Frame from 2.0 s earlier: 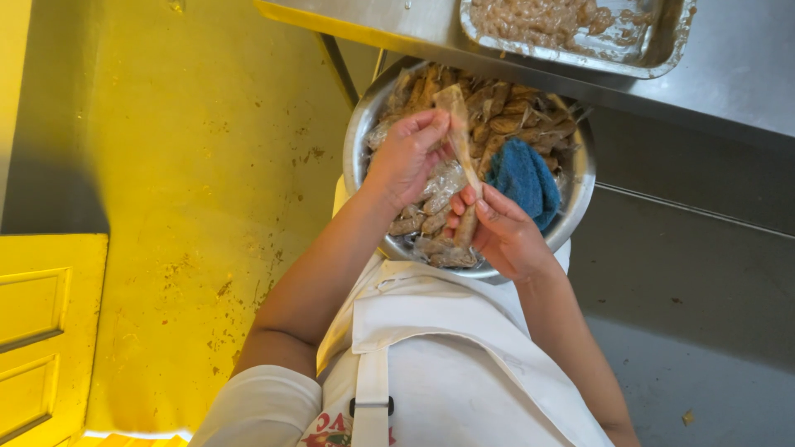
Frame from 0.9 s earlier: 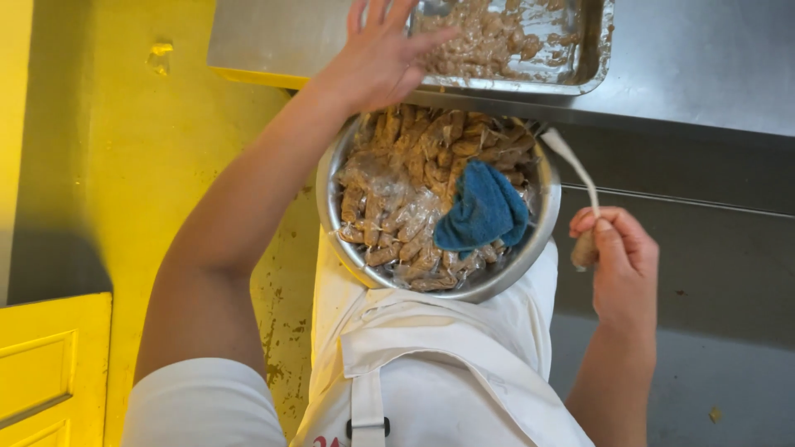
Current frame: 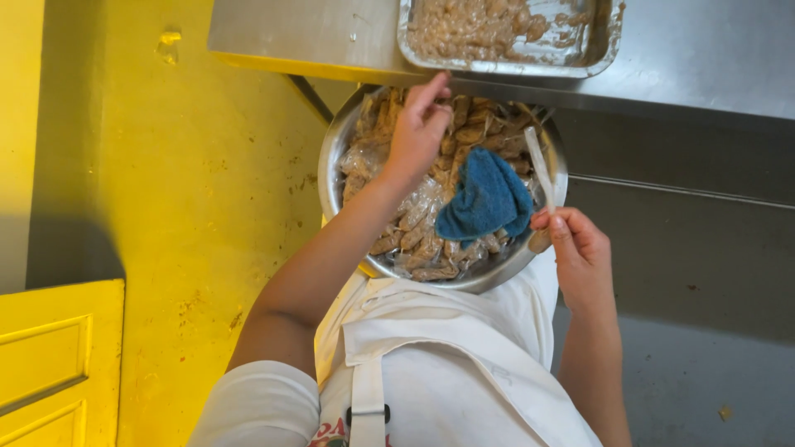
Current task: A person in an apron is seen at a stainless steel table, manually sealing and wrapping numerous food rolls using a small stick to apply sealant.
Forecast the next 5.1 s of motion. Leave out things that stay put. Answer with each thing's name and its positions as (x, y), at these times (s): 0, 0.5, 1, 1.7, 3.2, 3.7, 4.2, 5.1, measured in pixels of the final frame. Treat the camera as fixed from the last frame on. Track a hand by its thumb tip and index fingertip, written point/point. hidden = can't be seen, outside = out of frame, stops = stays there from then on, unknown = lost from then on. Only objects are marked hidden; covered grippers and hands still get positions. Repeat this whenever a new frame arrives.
blue cloth: (486, 196) (486, 196) (486, 196) (486, 196) (486, 196) (486, 196) (486, 196) (464, 211)
plastic-wrapped food roll: (542, 237) (529, 226) (458, 215) (462, 235) (478, 234) (454, 239) (451, 239) (474, 252)
left hand: (452, 115)/(448, 79) (393, 117)/(399, 104) (443, 176)/(453, 190) (445, 107)/(445, 75) (410, 118)/(429, 103) (459, 230)/(457, 229) (459, 236)/(457, 232) (455, 221)/(454, 217)
right hand: (556, 212)/(536, 224) (523, 208)/(516, 212) (473, 185)/(469, 187) (483, 224)/(480, 223) (494, 230)/(492, 226) (471, 229)/(471, 219) (466, 237)/(466, 230) (464, 242)/(458, 245)

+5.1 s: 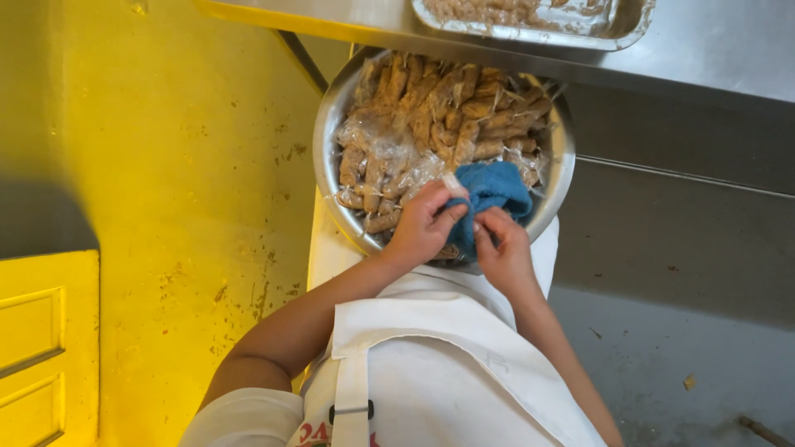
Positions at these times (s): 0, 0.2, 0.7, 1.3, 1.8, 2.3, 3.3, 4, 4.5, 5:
blue cloth: (489, 196) (468, 201) (430, 217) (430, 217) (430, 217) (430, 217) (430, 217) (430, 217) (430, 217) (439, 204)
plastic-wrapped food roll: hidden hidden hidden (473, 210) (463, 228) (472, 213) (471, 183) (462, 209) (451, 225) (465, 234)
left hand: (467, 203)/(466, 198) (447, 193)/(445, 178) outside (502, 153)/(517, 164) (456, 110)/(458, 141) (469, 195)/(470, 183) (481, 178)/(483, 140) (465, 205)/(465, 201) (458, 225)/(457, 219) (439, 174)/(440, 166)
right hand: (473, 225)/(466, 227) (473, 227)/(462, 230) (481, 164)/(468, 154) (481, 189)/(478, 162) (477, 201)/(464, 204) (470, 198)/(462, 200) (485, 163)/(484, 166) (475, 202)/(471, 198) (462, 223)/(467, 215) (470, 207)/(461, 208)

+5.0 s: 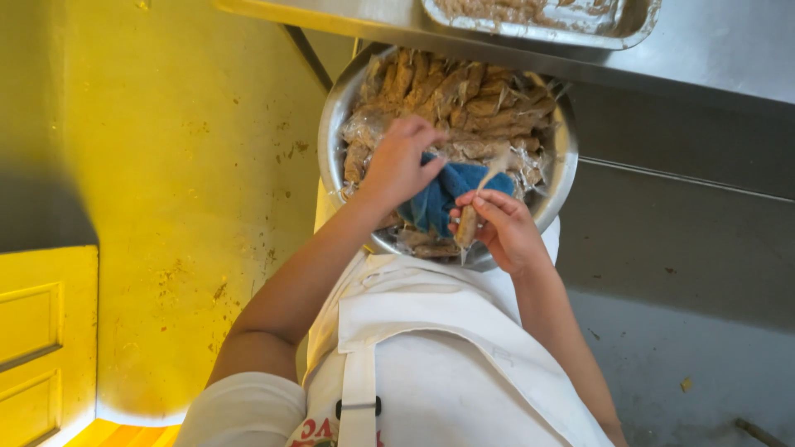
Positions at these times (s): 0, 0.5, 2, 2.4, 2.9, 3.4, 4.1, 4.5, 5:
blue cloth: (443, 194) (456, 193) (395, 188) stops
plastic-wrapped food roll: (467, 226) (444, 232) hidden hidden hidden hidden hidden hidden hidden
plastic-wrapped food roll: hidden hidden (471, 206) (478, 217) (492, 206) (560, 202) (471, 190) (462, 214) (450, 215)
left hand: (442, 167)/(444, 159) (423, 188)/(429, 201) (478, 117)/(489, 141) (423, 112)/(440, 95) (485, 197)/(483, 185) (424, 37)/outside (476, 167)/(479, 172) (464, 211)/(460, 211) (456, 214)/(457, 212)
right hand: (473, 200)/(463, 201) (433, 222)/(429, 225) (482, 167)/(472, 168) (478, 187)/(467, 194) (493, 195)/(488, 200) (571, 190)/(556, 191) (474, 181)/(480, 176) (476, 208)/(473, 200) (465, 216)/(464, 207)

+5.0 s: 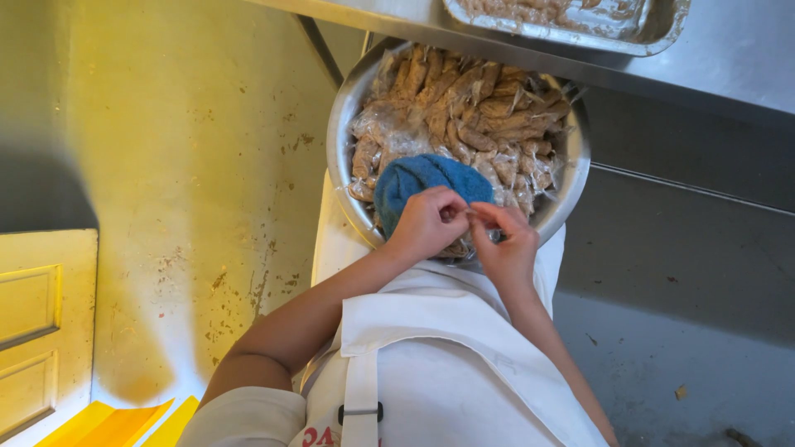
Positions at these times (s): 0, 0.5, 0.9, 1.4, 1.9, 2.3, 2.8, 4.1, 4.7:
blue cloth: (422, 184) (453, 204) (442, 207) (411, 153) (409, 162) stops
plastic-wrapped food roll: (460, 217) (491, 225) (475, 225) (478, 173) hidden hidden hidden hidden hidden
plastic-wrapped food roll: hidden hidden hidden hidden (506, 146) (468, 207) (485, 215) (511, 176) (512, 189)
left hand: (466, 217)/(467, 214) (456, 197)/(455, 188) (465, 206)/(462, 189) (455, 207)/(452, 160) (480, 128)/(487, 102) (485, 100)/(494, 132) (444, 105)/(451, 87) (482, 160)/(485, 121) (526, 178)/(521, 181)
right hand: (474, 219)/(474, 210) (495, 202)/(488, 200) (467, 207)/(466, 216) (482, 172)/(471, 161) (513, 137)/(511, 135) (488, 162)/(479, 167) (486, 189)/(475, 197) (511, 165)/(509, 166) (511, 162)/(511, 169)

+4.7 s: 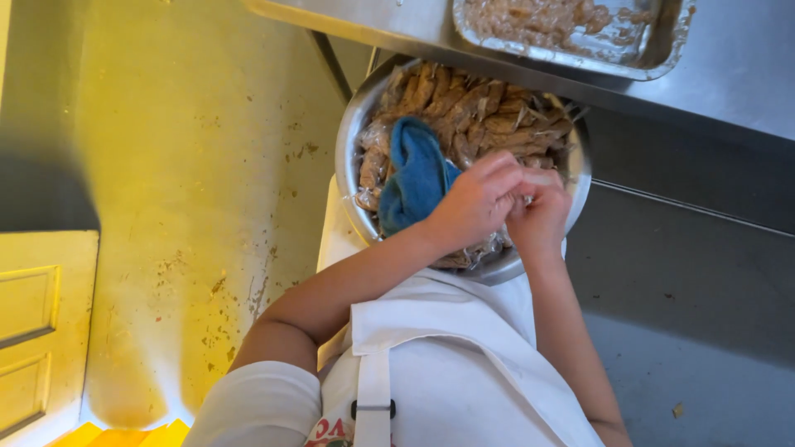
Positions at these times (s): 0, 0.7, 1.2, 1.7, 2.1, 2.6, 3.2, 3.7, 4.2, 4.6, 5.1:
blue cloth: (416, 178) (416, 178) (416, 178) (416, 178) (470, 231) (478, 227) (524, 225) (519, 191) stops
plastic-wrapped food roll: (515, 202) (477, 224) (466, 230) (497, 240) (505, 225) (515, 235) (567, 226) hidden hidden hidden hidden
plastic-wrapped food roll: hidden hidden hidden hidden hidden hidden hidden hidden hidden (478, 232) (464, 248)
left hand: (530, 192)/(525, 195) (480, 219)/(480, 218) (471, 231)/(472, 224) (482, 189)/(481, 182) (513, 187)/(510, 190) (487, 222)/(483, 205) (572, 178)/(584, 154) (531, 80)/(521, 92) (457, 149)/(456, 140) (472, 196)/(475, 193) (464, 157)/(464, 162)
right hand: (515, 176)/(514, 183) (491, 218)/(487, 215) (478, 227)/(487, 221) (510, 216)/(501, 217) (511, 199)/(504, 202) (529, 204)/(517, 212) (559, 208)/(550, 210) (501, 223)/(494, 206) (478, 221)/(491, 189) (480, 202)/(469, 195) (486, 212)/(480, 218)

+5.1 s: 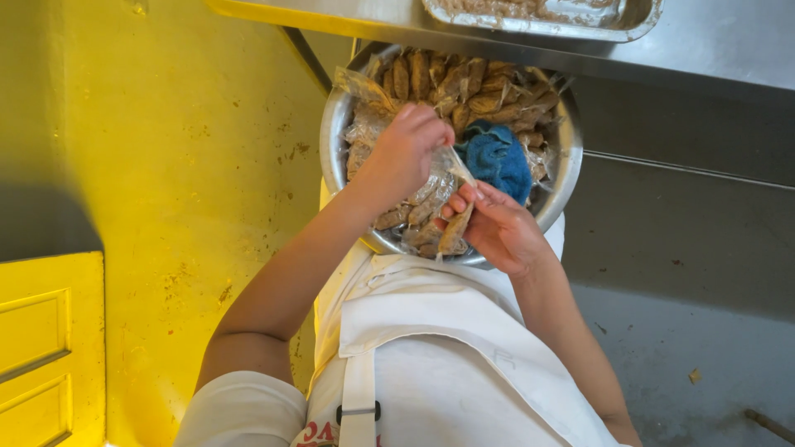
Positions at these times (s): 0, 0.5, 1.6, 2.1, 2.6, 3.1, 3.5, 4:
blue cloth: (497, 161) (497, 161) (497, 161) (497, 161) (497, 161) (497, 161) (497, 161) (506, 189)
plastic-wrapped food roll: (455, 230) (467, 227) (619, 235) (492, 189) (466, 189) (458, 220) (485, 207) (522, 214)
left hand: (445, 137)/(446, 142) (461, 137)/(468, 157) (484, 9)/outside (495, 192)/(499, 198) (479, 178)/(484, 158) (465, 220)/(463, 214) (490, 201)/(487, 201) (519, 186)/(518, 163)
right hand: (474, 191)/(468, 197) (476, 194)/(467, 199) (623, 213)/(603, 223) (489, 166)/(488, 167) (479, 187)/(481, 178) (472, 216)/(477, 206) (493, 209)/(487, 203) (531, 189)/(521, 194)

